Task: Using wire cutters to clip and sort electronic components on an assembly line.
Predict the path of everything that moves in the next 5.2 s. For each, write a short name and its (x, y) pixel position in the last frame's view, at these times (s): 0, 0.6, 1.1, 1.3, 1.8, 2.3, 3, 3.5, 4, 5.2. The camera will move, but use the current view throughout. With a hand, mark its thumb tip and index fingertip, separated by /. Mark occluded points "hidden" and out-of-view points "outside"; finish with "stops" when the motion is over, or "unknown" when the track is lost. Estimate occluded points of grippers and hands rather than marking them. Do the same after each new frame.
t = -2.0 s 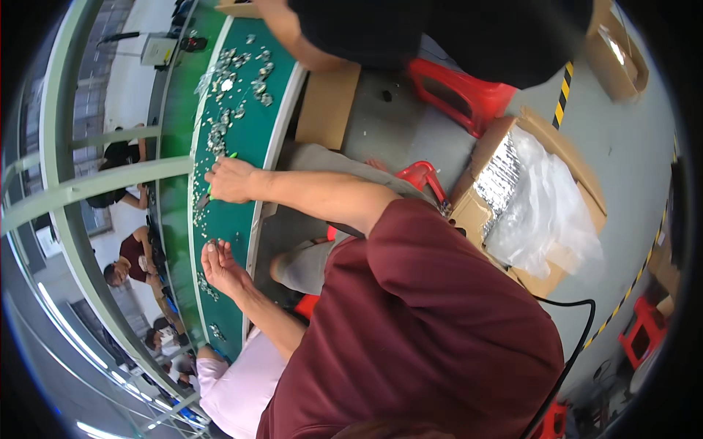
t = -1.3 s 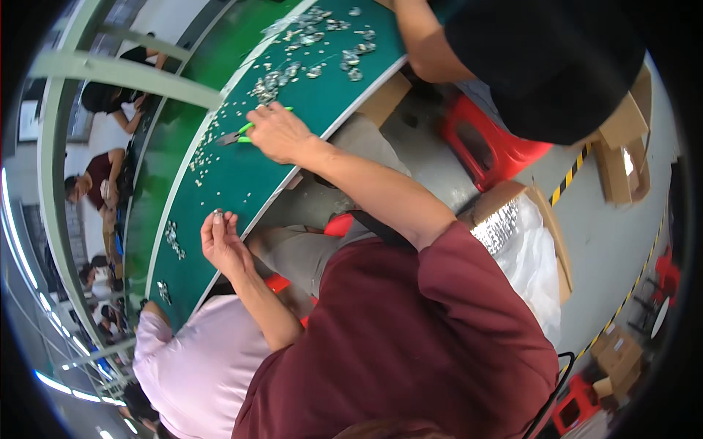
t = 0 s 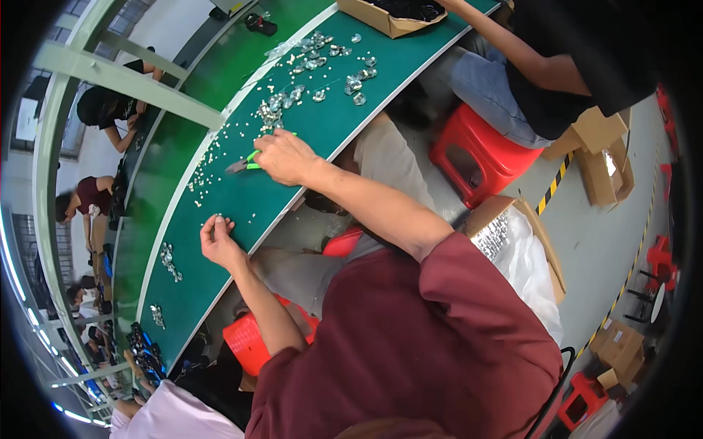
green-handled wire cutters: (247, 164) (248, 168) (250, 168) (247, 168) (246, 163) (261, 191) (289, 215) (279, 210) (264, 204) (257, 211)
small round circuit board: (219, 217) (224, 221) (227, 220) (226, 223) (223, 226) (249, 222) (243, 232) (253, 234) (270, 235) (261, 237)
left hand: (218, 218)/(215, 217) (223, 219)/(221, 218) (225, 221)/(222, 219) (223, 223)/(220, 220) (220, 228)/(218, 224) (253, 230)/(239, 225) (251, 239)/(235, 230) (262, 236)/(244, 227) (281, 239)/(260, 224) (274, 237)/(252, 230)
right hand: (268, 165)/(269, 165) (267, 167)/(270, 167) (269, 169)/(271, 168) (267, 170)/(269, 169) (263, 168)/(264, 162) (266, 205)/(258, 197) (306, 219)/(287, 211) (282, 228)/(276, 221) (274, 231)/(272, 232) (263, 230)/(259, 225)

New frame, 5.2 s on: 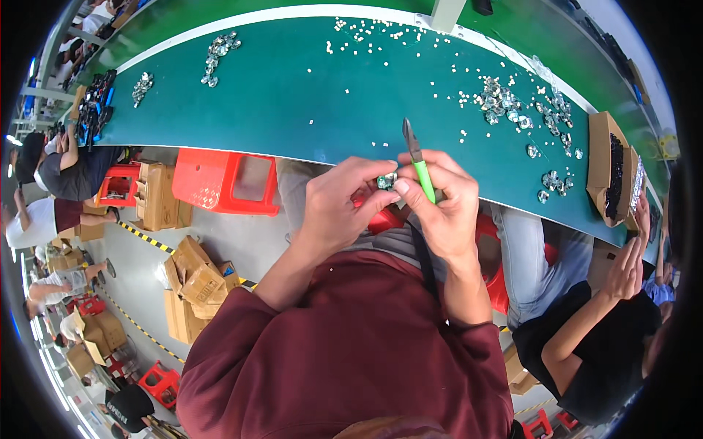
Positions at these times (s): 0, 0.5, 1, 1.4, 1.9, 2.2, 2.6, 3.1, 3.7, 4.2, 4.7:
green-handled wire cutters: (418, 162) (422, 168) (419, 200) (419, 196) (409, 176) (383, 189) (357, 202) (365, 202) (364, 201) stops
small round circuit board: (387, 181) (380, 179) (370, 183) (369, 180) (349, 162) (325, 177) (298, 194) (306, 195) stops
left hand: (395, 194)/(389, 165) (380, 192)/(385, 160) (372, 201)/(375, 160) (372, 199)/(375, 162) (370, 182)/(364, 149) (328, 194)/(318, 167) (308, 204)/(303, 176) (318, 207)/(314, 177) (316, 207)/(309, 179) (315, 205)/(311, 179) (309, 198)/(307, 176)
right hand: (401, 183)/(401, 172) (399, 197)/(395, 185) (437, 220)/(431, 199) (441, 212)/(436, 192) (400, 192)/(415, 174) (370, 203)/(379, 190) (363, 216)/(361, 205) (374, 216)/(375, 202) (373, 211)/(369, 199) (373, 212)/(366, 198) (385, 211)/(374, 199)

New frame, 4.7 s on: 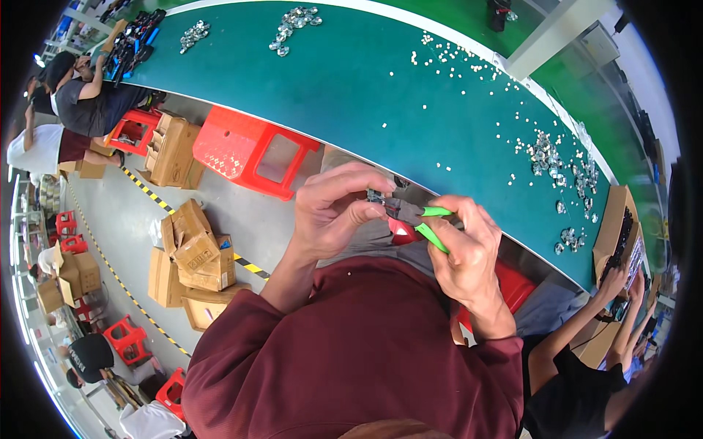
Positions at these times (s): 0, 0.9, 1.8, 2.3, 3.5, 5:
green-handled wire cutters: (420, 217) (417, 215) (418, 224) (542, 229) (498, 188) (535, 337)
small round circuit board: (376, 196) (365, 189) (378, 201) (325, 188) hidden hidden
left hand: (379, 203)/(382, 180) (371, 213)/(363, 169) (384, 233)/(379, 184) (334, 206)/(332, 174) (307, 53)/(305, 40) (443, 210)/(453, 195)
right hand: (441, 232)/(437, 219) (428, 231)/(426, 216) (419, 239)/(428, 229) (494, 217)/(505, 211) (497, 205)/(510, 198) (530, 337)/(533, 336)

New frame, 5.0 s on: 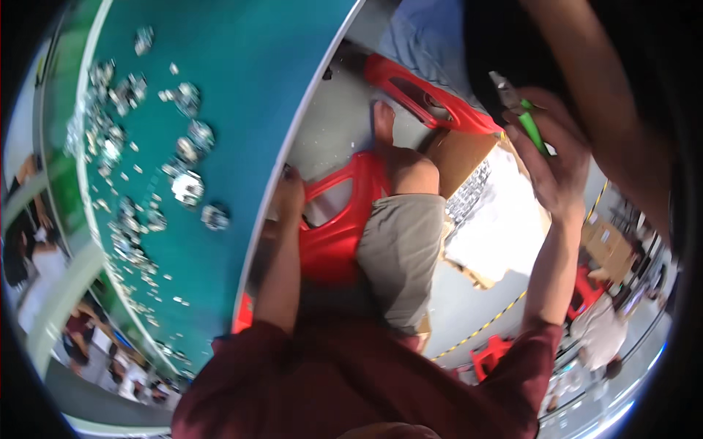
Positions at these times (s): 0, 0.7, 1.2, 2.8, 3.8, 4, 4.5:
green-handled wire cutters: (521, 112) (447, 177) (352, 160) (355, 147) (314, 259) (294, 265) (299, 269)
open cardboard box with dark contents: hidden (266, 87) (281, 99) (310, 115) (332, 432) stops
left hand: (294, 173)/(275, 157) (239, 132)/(230, 125) (279, 151)/(275, 149) (257, 120)/(238, 109) (225, 283)/(187, 277) (227, 285)/(191, 275) (222, 286)/(190, 272)
right hand: (514, 129)/(516, 115) (444, 184)/(451, 175) (359, 178)/(363, 166) (362, 163)/(362, 155) (316, 271)/(318, 265) (301, 277)/(301, 269) (305, 282)/(306, 274)

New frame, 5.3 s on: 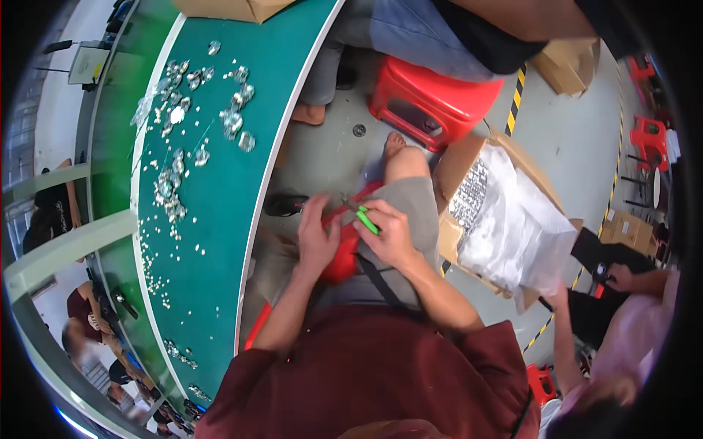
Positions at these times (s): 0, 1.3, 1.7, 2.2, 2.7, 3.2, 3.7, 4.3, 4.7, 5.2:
green-handled wire cutters: (359, 212) (406, 175) (422, 155) (420, 150) (351, 163) (217, 221) (213, 228) (202, 197) (205, 195) (218, 213)
small round circuit board: hidden hidden hidden hidden hidden hidden hidden (197, 204) (180, 220) (196, 273)
round black plastic cap: (359, 131) (339, 147) (360, 90) (241, 44) (241, 44) (241, 44) (241, 44) (241, 44) (241, 44) hidden
left hand: (335, 221)/(330, 199) (334, 145)/(341, 148) (357, 101)/(340, 73) (256, 98)/(220, 74) (203, 213)/(184, 195) (209, 223)/(184, 211) (206, 235)/(194, 224) (193, 208)/(188, 207) (181, 223)/(172, 217) (216, 296)/(208, 291)
right hand: (359, 225)/(361, 218) outside (410, 162)/(408, 161) (408, 154)/(405, 158) (332, 171)/(330, 163) (224, 229)/(214, 217) (232, 232)/(216, 224) (222, 206)/(211, 199) (226, 205)/(215, 199) (218, 224)/(209, 216)

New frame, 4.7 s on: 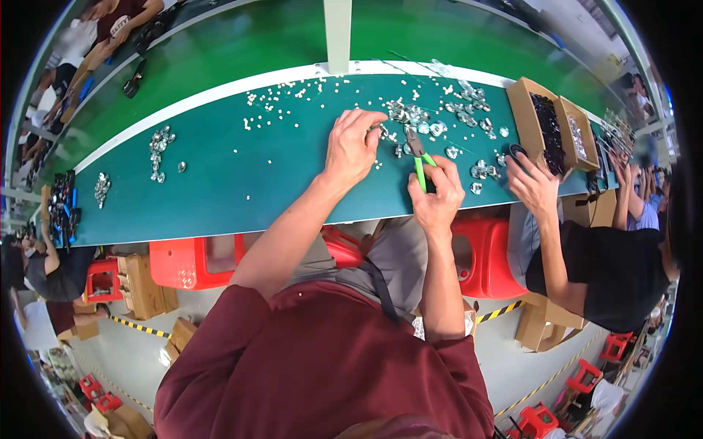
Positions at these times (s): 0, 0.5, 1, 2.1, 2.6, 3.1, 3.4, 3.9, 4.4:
green-handled wire cutters: (420, 156) (429, 179) (329, 189) (248, 224) (285, 220) (310, 234) (314, 242) (318, 244) (314, 249)
small round circuit board: (381, 131) (351, 165) (313, 210) (250, 253) (275, 250) (285, 248) (263, 239) stops
left hand: (375, 131)/(383, 122) (354, 199)/(358, 189) (308, 219)/(302, 215) (249, 263)/(238, 249) (271, 262)/(262, 243) (283, 261)/(272, 238) (267, 253)/(251, 233) (272, 253)/(259, 236) (273, 256)/(262, 240)
right hand: (416, 175)/(422, 167) (411, 178)/(417, 169) (321, 213)/(322, 193) (261, 251)/(255, 242) (284, 254)/(280, 243) (295, 252)/(297, 241) (328, 254)/(316, 242) (341, 261)/(321, 241) (335, 261)/(324, 250)

